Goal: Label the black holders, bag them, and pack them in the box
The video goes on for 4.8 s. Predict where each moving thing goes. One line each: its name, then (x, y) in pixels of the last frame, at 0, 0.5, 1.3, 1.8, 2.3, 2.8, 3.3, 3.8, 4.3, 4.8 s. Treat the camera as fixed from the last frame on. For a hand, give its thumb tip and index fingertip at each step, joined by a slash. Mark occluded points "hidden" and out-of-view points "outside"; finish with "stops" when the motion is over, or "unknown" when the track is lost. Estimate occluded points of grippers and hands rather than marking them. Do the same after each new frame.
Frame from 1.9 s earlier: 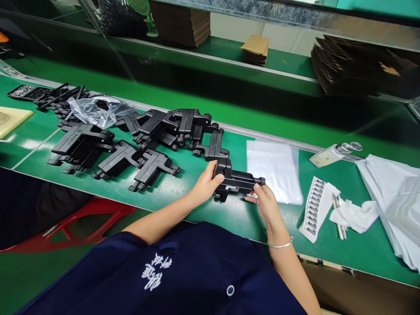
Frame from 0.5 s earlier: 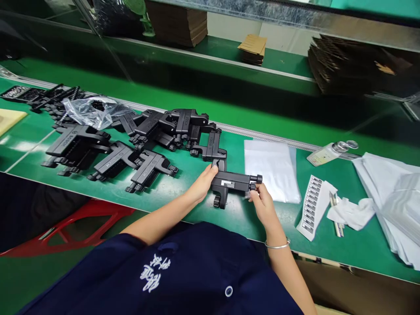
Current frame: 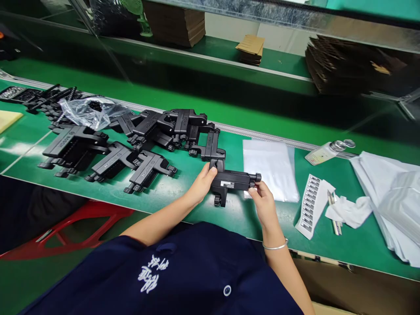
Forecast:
left hand: (216, 167)/(219, 164) (223, 178)/(222, 166) (221, 174)/(223, 167) (227, 177)/(226, 167) (226, 171)/(228, 168) (224, 169)/(227, 168) (226, 175)/(227, 168) (224, 175)/(225, 167) (214, 161)/(223, 170) (215, 160)/(227, 169)
right hand: (250, 186)/(248, 182) (256, 186)/(252, 188) (256, 190)/(251, 188) (261, 188)/(254, 194) (260, 189)/(255, 191) (259, 192)/(254, 189) (259, 191)/(254, 191) (257, 192)/(253, 191) (251, 204)/(245, 197) (239, 215)/(234, 200)

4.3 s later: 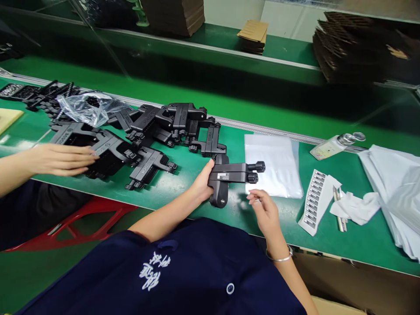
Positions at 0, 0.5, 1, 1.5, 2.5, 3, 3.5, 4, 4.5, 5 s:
black plastic holder with label: (230, 174) (230, 173) (244, 191) (242, 196) (240, 189) (243, 198) (237, 196) (237, 191) (240, 187) (232, 181)
left hand: (214, 157)/(224, 166) (215, 156)/(228, 165) (233, 202)/(235, 175) (232, 211)/(234, 183) (229, 198)/(231, 177) (226, 209)/(236, 195) (225, 207)/(229, 182) (224, 200)/(225, 180) (227, 176)/(228, 169) (216, 163)/(220, 161)
right hand: (252, 201)/(246, 193) (240, 212)/(234, 197) (262, 204)/(263, 187) (272, 196)/(265, 199) (268, 197)/(265, 191) (272, 208)/(275, 197) (270, 206)/(267, 202) (270, 194)/(262, 191) (262, 193)/(259, 190) (257, 193)/(250, 189)

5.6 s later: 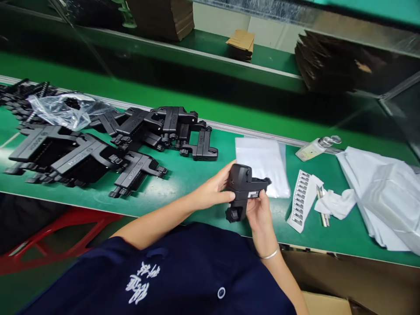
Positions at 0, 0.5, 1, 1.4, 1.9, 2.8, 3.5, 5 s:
black plastic holder with label: (244, 188) (242, 195) (239, 192) (233, 193) (232, 194) (293, 206) (299, 204) (317, 220)
clear plastic bag: (264, 164) (264, 164) (264, 164) (264, 164) (264, 164) (264, 164) (265, 172) (262, 181)
left hand: (239, 195)/(240, 162) (238, 193)/(242, 169) (223, 176)/(230, 181) (222, 176)/(227, 188) (228, 176)/(235, 180) (259, 193)/(262, 191) (255, 232)/(268, 219) (260, 221)/(269, 216)
right hand: (259, 186)/(249, 180) (260, 198)/(247, 188) (263, 201)/(256, 191) (246, 204)/(251, 198) (235, 217)/(244, 202) (305, 225)/(288, 219) (308, 229)/(296, 211) (315, 246)/(310, 220)

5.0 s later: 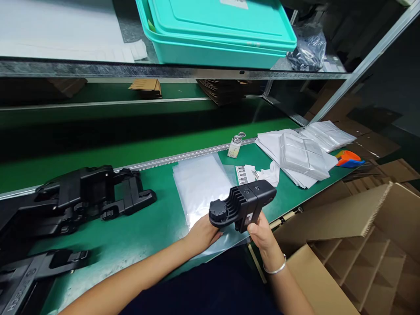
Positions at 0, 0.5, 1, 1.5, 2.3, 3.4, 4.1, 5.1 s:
black plastic holder with label: (245, 203) (235, 191) (236, 203) (231, 213) (283, 208) (228, 248) (225, 203) (199, 223)
clear plastic bag: (205, 194) (202, 193) (202, 193) (202, 193) (205, 185) (205, 193) (227, 209) (200, 220)
left hand: (221, 232)/(227, 221) (222, 219)/(230, 212) (221, 221)/(231, 212) (208, 225)/(215, 203) (226, 230)/(230, 213) (219, 217)/(218, 221) (264, 245)/(262, 247) (198, 236)/(191, 195)
right hand: (248, 226)/(244, 206) (238, 210)/(238, 196) (248, 209)/(233, 214) (230, 232)/(229, 217) (278, 230)/(280, 210) (244, 254)/(236, 254) (237, 229)/(236, 215) (188, 242)/(195, 216)

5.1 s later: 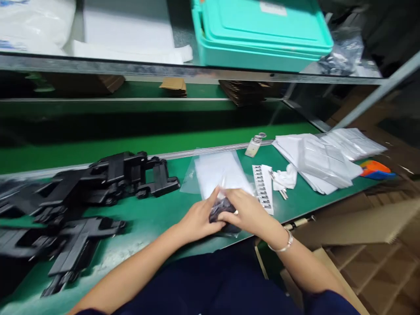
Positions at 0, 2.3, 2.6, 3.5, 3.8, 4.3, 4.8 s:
black plastic holder: (17, 247) hidden (208, 212) (211, 213) (205, 217) (193, 220) (190, 212)

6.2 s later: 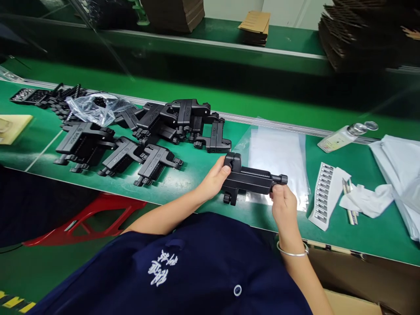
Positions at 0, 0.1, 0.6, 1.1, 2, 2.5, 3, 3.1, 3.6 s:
black plastic holder: (248, 179) (243, 179) (245, 174) (263, 197) (240, 190) (227, 181) (224, 174) stops
left hand: (228, 164)/(235, 160) (224, 160)/(232, 162) (225, 155)/(233, 156) (268, 170)/(269, 169) (230, 168)/(240, 179) (231, 164)/(229, 159) (276, 189)/(275, 190) (293, 206)/(296, 207) (320, 217)/(323, 214)
right hand: (274, 184)/(269, 193) (274, 184)/(267, 197) (265, 192)/(263, 178) (278, 191)/(266, 187) (255, 201)/(262, 191) (307, 197)/(306, 188) (326, 218)/(321, 226) (325, 218)/(321, 226) (330, 223)/(326, 219)

